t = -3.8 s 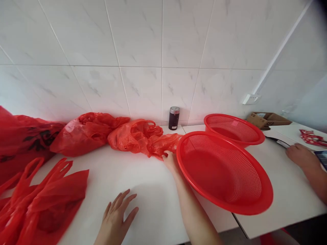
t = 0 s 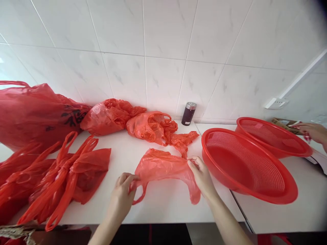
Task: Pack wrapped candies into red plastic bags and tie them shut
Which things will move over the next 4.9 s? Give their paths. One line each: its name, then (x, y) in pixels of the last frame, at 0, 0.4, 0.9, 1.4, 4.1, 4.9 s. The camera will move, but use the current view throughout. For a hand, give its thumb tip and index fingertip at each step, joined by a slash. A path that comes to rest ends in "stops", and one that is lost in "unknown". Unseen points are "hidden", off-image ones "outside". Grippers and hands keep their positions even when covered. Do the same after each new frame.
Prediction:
thin red plastic bag: (166, 170) (177, 180) (153, 178) (160, 175) (229, 195) (175, 209)
red plastic colander: (272, 137) (272, 137) (272, 137) (272, 137) (283, 117) (207, 167)
left hand: (137, 187)/(142, 180) (150, 179)/(153, 180) (132, 159)/(127, 154) (158, 182)/(130, 161) (218, 186)/(221, 177) (155, 195)/(156, 184)
right hand: (187, 161)/(186, 160) (155, 180)/(147, 181) (170, 193)/(155, 182) (153, 207)/(142, 197) (297, 143)/(300, 141) (258, 197)/(254, 195)

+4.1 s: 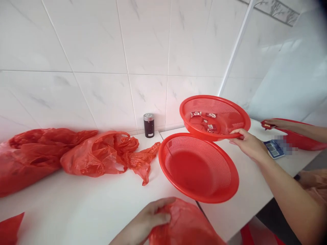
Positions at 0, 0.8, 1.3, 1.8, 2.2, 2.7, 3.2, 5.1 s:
thin red plastic bag: (184, 225) outside outside outside outside outside outside outside
red plastic colander: (215, 118) (158, 198) (163, 187) stops
handful of red wrapped candies: (208, 127) (208, 127) (208, 127) (180, 183) (154, 177) outside stops
small red wrapped candy: (211, 115) (211, 115) (211, 115) (211, 115) (211, 115) (211, 115) (178, 162) hidden
left hand: (170, 220)/(176, 200) outside unknown
right hand: (230, 138)/(231, 135) (207, 217)/(205, 214) (178, 208)/(175, 185) (177, 198)/(173, 182) (139, 195)/(141, 184) (119, 205)/(120, 194) (177, 178)/(178, 173) (119, 207)/(113, 210)

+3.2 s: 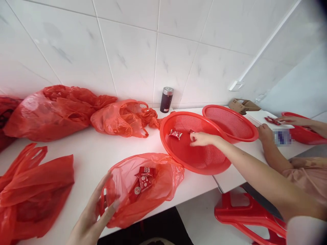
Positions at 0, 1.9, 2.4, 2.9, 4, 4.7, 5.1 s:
thin red plastic bag: (143, 186) (106, 193) (122, 171) (104, 193) (108, 196) (118, 195) (128, 181)
right hand: (193, 147)/(193, 143) (170, 154)/(163, 156) (170, 126)/(168, 122) (170, 127)/(166, 121) (121, 166)/(117, 161) (128, 152)/(124, 153) (140, 146)/(139, 149)

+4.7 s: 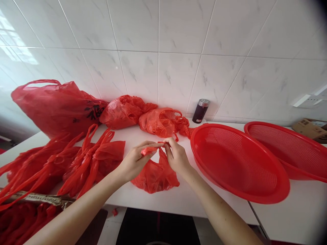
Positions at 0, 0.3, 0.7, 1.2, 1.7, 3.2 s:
thin red plastic bag: (155, 174) (159, 170) (159, 167) (162, 163) (163, 161) (153, 145)
left hand: (154, 150)/(163, 146) (139, 184)/(149, 179) (151, 153)/(156, 151) (150, 150)/(150, 152) (152, 149)/(147, 155) (142, 148)/(144, 145)
right hand: (165, 145)/(162, 146) (171, 146)/(170, 148) (171, 145)/(168, 145) (176, 150)/(173, 144) (176, 150)/(175, 144) (175, 145)/(174, 146)

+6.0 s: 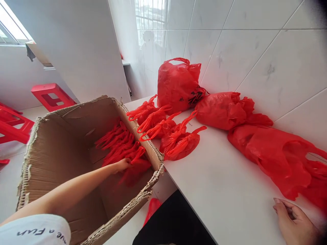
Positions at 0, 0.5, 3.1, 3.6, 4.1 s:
tied red bag of candies: (180, 144) (180, 144) (176, 124) (129, 174) (143, 174)
left hand: (136, 165)/(136, 165) (137, 113)/(138, 110) (170, 115)/(172, 118) (133, 160)/(137, 165) (146, 172)/(147, 170)

